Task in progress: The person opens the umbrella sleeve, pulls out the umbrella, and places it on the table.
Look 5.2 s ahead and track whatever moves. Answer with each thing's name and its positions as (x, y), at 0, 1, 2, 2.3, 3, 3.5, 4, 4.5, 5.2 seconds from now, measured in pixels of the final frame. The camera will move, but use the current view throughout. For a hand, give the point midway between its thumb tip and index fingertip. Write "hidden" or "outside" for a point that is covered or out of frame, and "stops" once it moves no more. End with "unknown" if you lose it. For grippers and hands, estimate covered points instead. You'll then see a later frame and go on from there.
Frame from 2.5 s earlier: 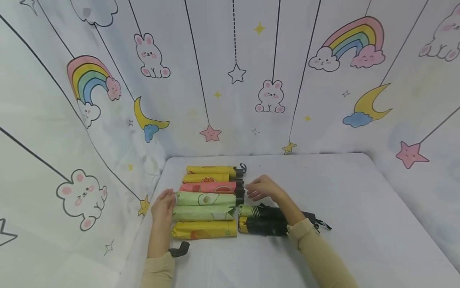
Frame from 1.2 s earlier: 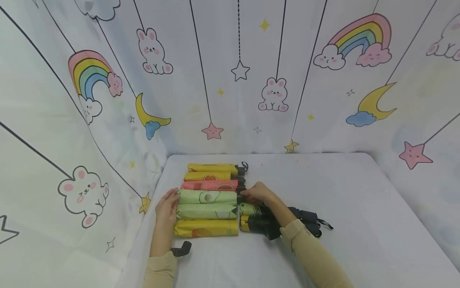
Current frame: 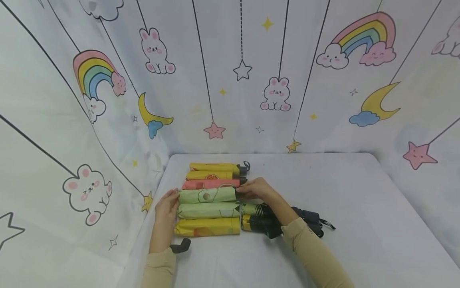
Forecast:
dark folded umbrella with green tip: (240, 194) (242, 193) (243, 192) (244, 193) (246, 193) (247, 194) (248, 194) (249, 193) (253, 192)
right hand: (239, 190) (242, 189) (249, 189) (252, 189) (256, 190) (259, 191) (262, 192) (264, 188) (273, 188)

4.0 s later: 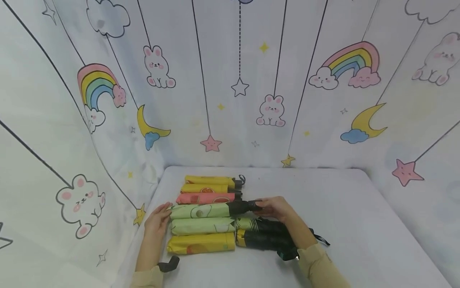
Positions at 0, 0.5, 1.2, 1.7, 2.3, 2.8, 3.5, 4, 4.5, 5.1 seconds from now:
dark folded umbrella with green tip: (244, 207) (245, 206) (249, 205) (252, 204) (258, 205) (263, 206) (266, 208) (270, 208) (274, 210) (275, 213)
right hand: (257, 204) (260, 201) (269, 201) (273, 201) (283, 202) (290, 204) (296, 206) (301, 208) (303, 210) (305, 212)

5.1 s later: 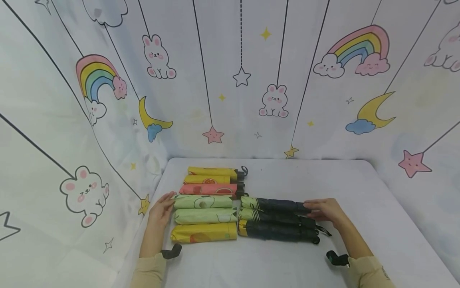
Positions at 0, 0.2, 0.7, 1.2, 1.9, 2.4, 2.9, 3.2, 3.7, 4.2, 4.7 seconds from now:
left hand: (171, 197) (171, 197) (172, 196) (168, 195) (166, 190) (171, 188) (172, 187) (174, 187) (177, 187) stops
right hand: (307, 205) (308, 205) (306, 203) (299, 194) (280, 188) (267, 183) (258, 183) (250, 187) (245, 194) (243, 196) (245, 192)

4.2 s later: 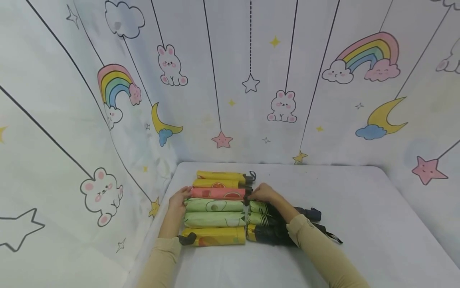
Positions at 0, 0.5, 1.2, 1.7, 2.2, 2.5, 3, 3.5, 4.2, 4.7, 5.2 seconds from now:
dark folded umbrella with red tip: (249, 194) (249, 193) (249, 191) (251, 191) (252, 190) (254, 190) (256, 188) (258, 188) (261, 188) (265, 188) (268, 188)
right hand: (251, 200) (253, 196) (249, 190) (251, 190) (255, 189) (258, 188) (262, 187) (268, 187) (277, 187) (284, 187) (289, 188)

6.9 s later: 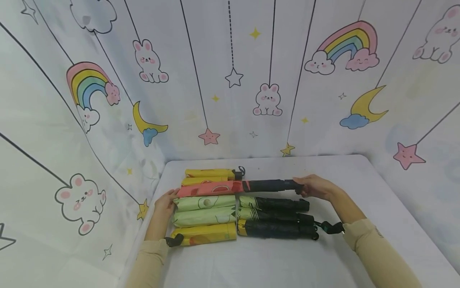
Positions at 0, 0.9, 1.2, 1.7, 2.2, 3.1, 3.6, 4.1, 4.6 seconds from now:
dark folded umbrella with red tip: (270, 186) (277, 186) (279, 188) (279, 189) (276, 192) (281, 191) stops
left hand: (177, 192) (177, 193) (176, 193) (176, 193) (176, 193) (174, 190) (175, 186) (175, 181) (178, 179)
right hand: (296, 185) (305, 188) (306, 190) (305, 191) (304, 191) (294, 183) (268, 179) (252, 181) (247, 184)

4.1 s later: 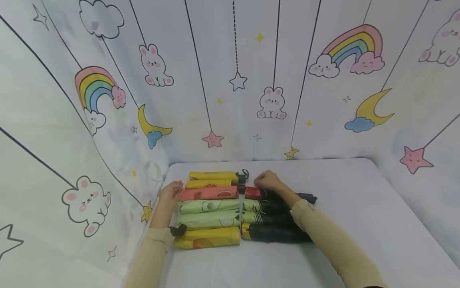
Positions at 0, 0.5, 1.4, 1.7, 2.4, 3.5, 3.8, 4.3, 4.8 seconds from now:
black folded umbrella: (236, 182) (236, 182) (237, 184) (237, 183) (236, 182) (238, 180) (239, 180) (242, 179) (244, 176)
right hand: (256, 184) (250, 187) (247, 190) (247, 189) (241, 186) (243, 180) (246, 179) (249, 178) (255, 176)

